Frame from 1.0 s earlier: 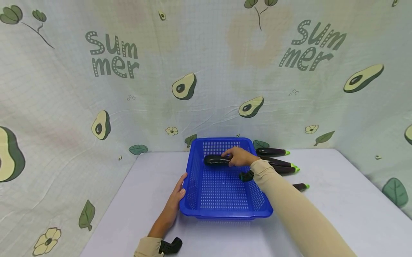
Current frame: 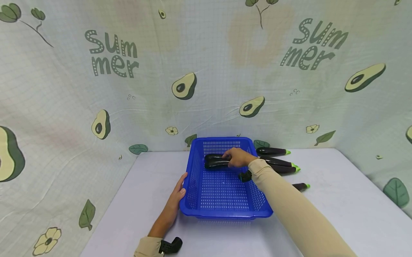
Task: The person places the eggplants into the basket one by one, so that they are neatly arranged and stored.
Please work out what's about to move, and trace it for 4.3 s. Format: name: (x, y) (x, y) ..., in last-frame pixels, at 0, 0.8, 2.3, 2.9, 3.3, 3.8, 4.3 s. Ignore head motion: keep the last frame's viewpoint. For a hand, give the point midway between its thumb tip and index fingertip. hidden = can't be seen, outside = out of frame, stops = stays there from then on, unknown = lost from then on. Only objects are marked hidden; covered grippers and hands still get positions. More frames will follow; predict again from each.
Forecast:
dark purple eggplant with green stem: (221, 163) (221, 165) (224, 174) stops
right hand: (227, 164) (228, 164) (232, 152) (267, 153) (279, 162) (290, 171) (297, 177)

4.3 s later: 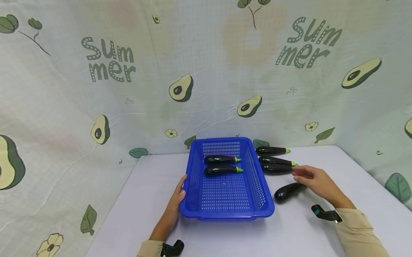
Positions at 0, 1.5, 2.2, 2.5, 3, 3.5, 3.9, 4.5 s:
dark purple eggplant with green stem: (291, 191) (291, 193) (290, 189) (295, 182) (295, 177) (295, 175) (290, 171) (273, 158)
right hand: (297, 175) (297, 190) (297, 189) (301, 183) (302, 179) (301, 178) (295, 170) (279, 158)

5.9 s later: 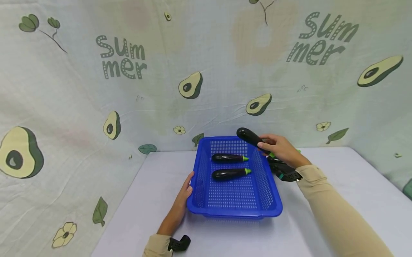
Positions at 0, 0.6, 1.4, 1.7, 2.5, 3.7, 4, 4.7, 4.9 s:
dark purple eggplant with green stem: (254, 140) (247, 138) (237, 141) (233, 144) (228, 151) (229, 161) stops
right hand: (261, 142) (254, 140) (243, 142) (239, 146) (234, 152) (234, 160) stops

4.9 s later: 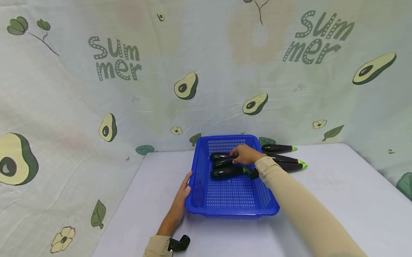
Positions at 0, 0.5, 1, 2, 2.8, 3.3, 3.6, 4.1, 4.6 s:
right hand: (233, 161) (234, 162) (234, 161) (272, 152) (293, 160) (302, 164) (303, 163) (298, 165) (296, 167)

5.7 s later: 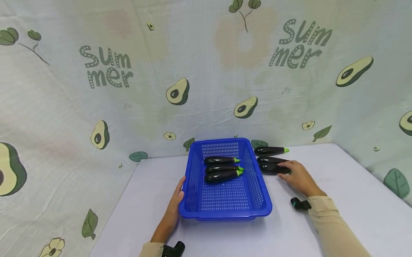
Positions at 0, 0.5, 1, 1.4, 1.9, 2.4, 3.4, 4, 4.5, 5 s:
dark purple eggplant with green stem: (277, 168) (276, 169) (277, 170) (277, 170) (277, 169) (278, 163) (275, 156) (273, 154) (270, 152) (261, 148)
right hand: (282, 172) (282, 173) (283, 173) (283, 173) (283, 172) (284, 166) (282, 158) (281, 155) (278, 153) (269, 149)

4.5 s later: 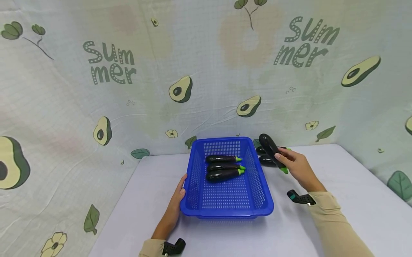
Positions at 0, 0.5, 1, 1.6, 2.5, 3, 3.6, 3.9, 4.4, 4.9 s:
dark purple eggplant with green stem: (272, 151) (264, 147) (256, 148) (249, 150) (239, 150) (233, 152) (231, 153) (229, 155) (226, 158) (222, 163)
right hand: (280, 152) (272, 149) (263, 150) (256, 151) (246, 152) (240, 153) (237, 155) (235, 156) (233, 159) (229, 165)

